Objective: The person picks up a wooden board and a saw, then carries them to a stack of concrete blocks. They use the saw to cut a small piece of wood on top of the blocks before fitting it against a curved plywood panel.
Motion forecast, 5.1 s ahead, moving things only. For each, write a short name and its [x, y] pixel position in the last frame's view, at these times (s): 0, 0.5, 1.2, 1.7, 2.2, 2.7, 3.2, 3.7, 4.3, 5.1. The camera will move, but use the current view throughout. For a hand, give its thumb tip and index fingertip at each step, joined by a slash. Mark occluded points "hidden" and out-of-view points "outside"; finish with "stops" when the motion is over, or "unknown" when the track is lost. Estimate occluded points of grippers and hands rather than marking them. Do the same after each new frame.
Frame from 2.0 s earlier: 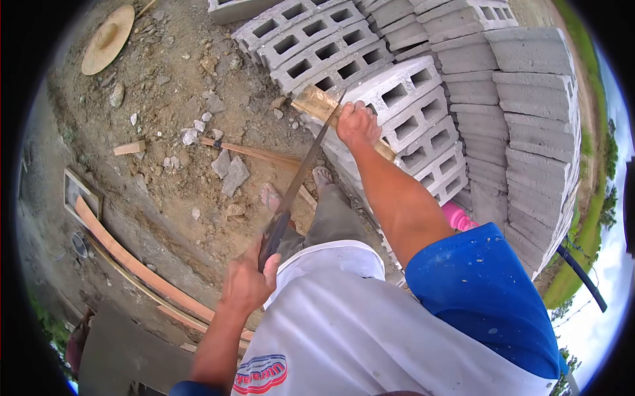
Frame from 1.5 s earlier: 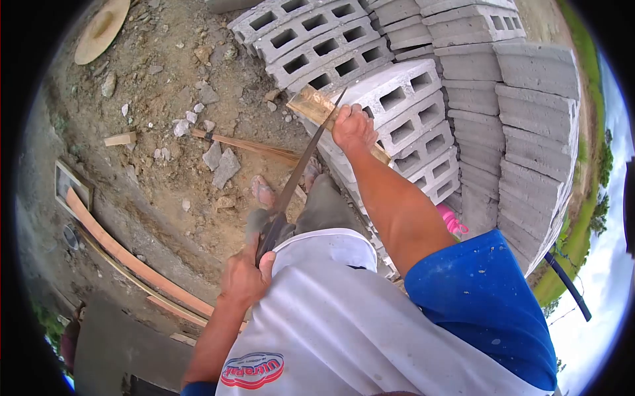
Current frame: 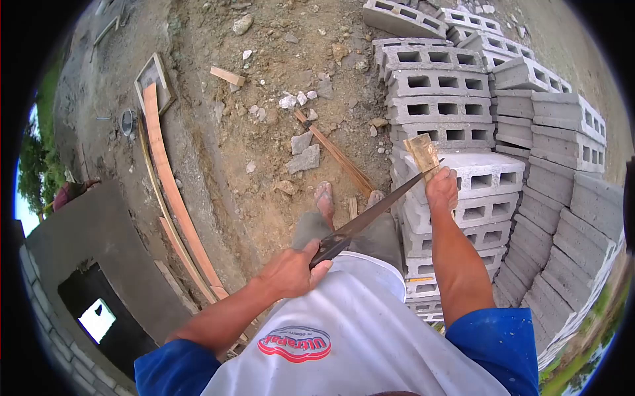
hand saw with dark handle: [369, 215] [367, 213] [449, 162] [442, 166] [443, 166] [444, 168] [447, 173] [458, 172] [436, 175] [356, 213]
left hand: [334, 255]/[325, 237] [335, 251]/[324, 236] [412, 196]/[395, 191] [404, 196]/[389, 190] [405, 197]/[389, 191] [404, 197]/[387, 191] [401, 201]/[385, 196] [409, 199]/[393, 196] [400, 203]/[383, 196] [305, 253]/[304, 237]

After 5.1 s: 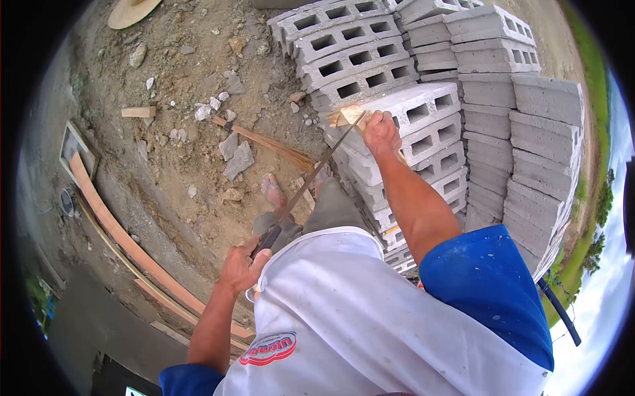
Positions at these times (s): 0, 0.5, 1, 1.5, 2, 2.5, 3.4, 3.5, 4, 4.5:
hand saw with dark handle: [303, 188] [345, 119] [380, 132] [414, 141] [389, 277] hidden hidden hidden hidden hidden
short wooden block: [371, 127] [397, 154] [392, 149] [454, 193] [343, 290] [294, 376] [251, 333] [248, 330] [261, 363] [301, 388]
left hand: [270, 250]/[263, 235] [301, 179]/[291, 163] [333, 206]/[313, 180] [390, 204]/[393, 180] [317, 291]/[316, 267] [291, 383]/[289, 376] outside outside [325, 372]/[327, 368] [316, 392]/[318, 389]
right hand: [379, 113]/[381, 118] [381, 115]/[382, 119] [393, 169]/[405, 147] [461, 205]/[440, 184] [361, 301]/[338, 279] [307, 376]/[294, 367] [258, 329]/[250, 321] [258, 333]/[251, 324] [264, 365]/[257, 361] [296, 388]/[296, 387]

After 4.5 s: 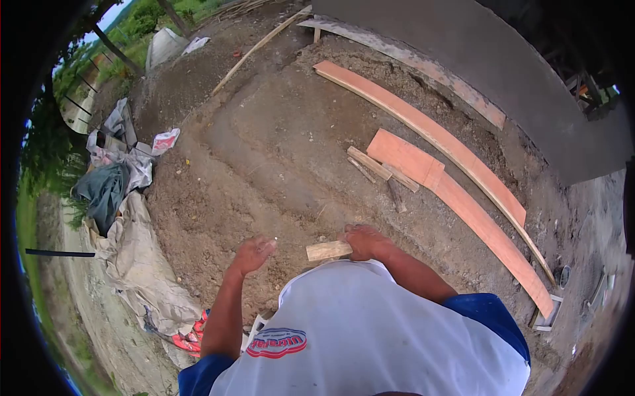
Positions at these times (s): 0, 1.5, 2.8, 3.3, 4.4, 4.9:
short wooden block: [332, 249] [288, 26] [308, 56] [302, 54] stops
long reddish plywood panel with batten: [442, 139] [442, 139] [442, 139] [442, 139] [342, 70] [339, 68]
left hand: [274, 249]/[269, 244] [283, 24]/[283, 30] [305, 54]/[304, 57] [306, 53]/[306, 53] [304, 50]/[304, 54] [303, 52]/[302, 58]
right hand: [354, 253]/[346, 241] [307, 29]/[312, 27] [311, 53]/[309, 58] [311, 56]/[307, 57] [331, 69]/[328, 76] [330, 68]/[329, 71]

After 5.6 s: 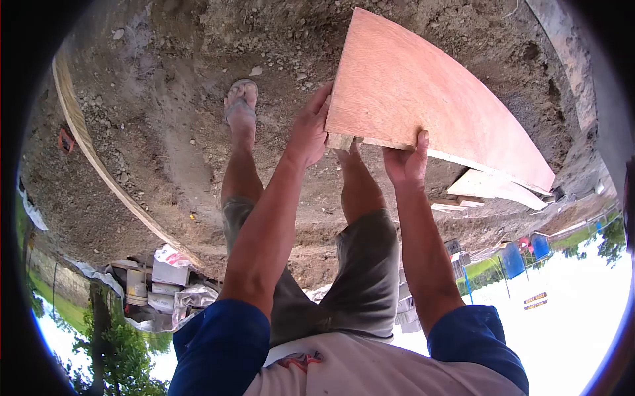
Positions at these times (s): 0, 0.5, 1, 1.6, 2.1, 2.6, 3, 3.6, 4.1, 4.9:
short wooden block: [337, 140] [337, 136] [338, 137] [347, 84] [350, 87] [341, 75] [336, 82] [334, 76] [339, 79] [333, 71]
long reddish plywood panel with batten: [432, 104] [437, 116] [445, 119] [467, 130] [469, 130] [433, 121] [433, 126] [438, 123] [466, 126] [421, 114]
left hand: [329, 96]/[338, 83] [319, 82]/[340, 81] [343, 101]/[346, 80] [347, 138]/[340, 87] [342, 136]/[347, 90] [332, 103]/[340, 83] [332, 100]/[341, 81] [333, 103]/[335, 80] [336, 119]/[334, 82] [332, 93]/[332, 75]
right hand: [426, 132]/[414, 121] [419, 137]/[410, 131] [418, 138]/[409, 132] [410, 154]/[399, 130] [410, 165]/[401, 135] [404, 150]/[396, 131] [405, 151]/[396, 133] [402, 149]/[394, 130] [402, 154]/[396, 134] [401, 141]/[394, 126]

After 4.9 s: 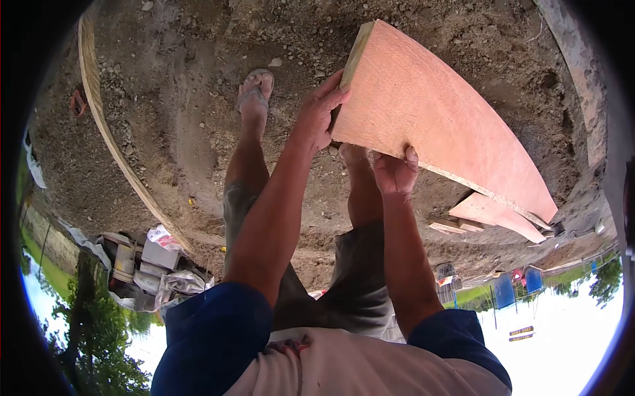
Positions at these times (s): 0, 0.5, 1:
short wooden block: [352, 67] [354, 54] [359, 46]
long reddish plywood panel with batten: [437, 117] [442, 113] [458, 115]
left hand: [348, 88]/[351, 72] [351, 69]/[358, 63] [355, 67]/[360, 58]
right hand: [411, 149]/[406, 133] [419, 133]/[411, 122] [422, 135]/[415, 126]

